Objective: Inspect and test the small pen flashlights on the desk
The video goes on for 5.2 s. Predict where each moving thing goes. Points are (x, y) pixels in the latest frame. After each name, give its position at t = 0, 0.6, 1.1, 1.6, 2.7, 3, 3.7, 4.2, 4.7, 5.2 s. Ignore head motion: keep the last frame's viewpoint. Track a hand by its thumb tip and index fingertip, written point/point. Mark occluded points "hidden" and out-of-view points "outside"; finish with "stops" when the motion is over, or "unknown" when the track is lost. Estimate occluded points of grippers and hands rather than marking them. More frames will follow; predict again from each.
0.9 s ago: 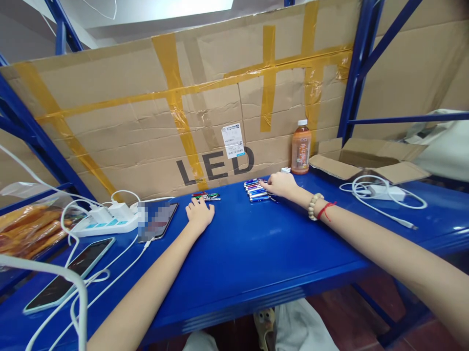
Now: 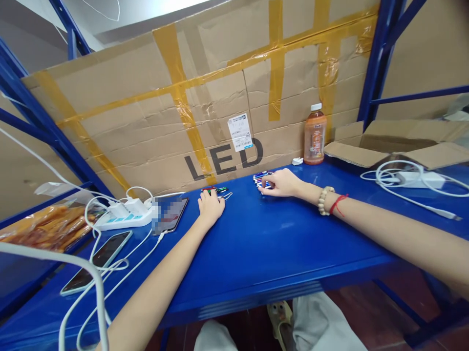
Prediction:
silver-white pen flashlight: (224, 197) (240, 198) (242, 194) (253, 198) (250, 194) stops
left hand: (220, 197)/(216, 195) (239, 198)/(239, 194) (241, 197)/(238, 194) (242, 198)/(237, 196) (215, 180)/(227, 188) (215, 181)/(228, 190) (222, 183)/(232, 193) stops
right hand: (260, 190)/(265, 188) (243, 201)/(238, 195) (244, 196)/(240, 194) (240, 193)/(240, 190) (240, 194)/(241, 201) (241, 194)/(240, 199) (240, 195)/(241, 201) (240, 197)/(241, 201) (240, 196)/(244, 203) (239, 196)/(246, 204)

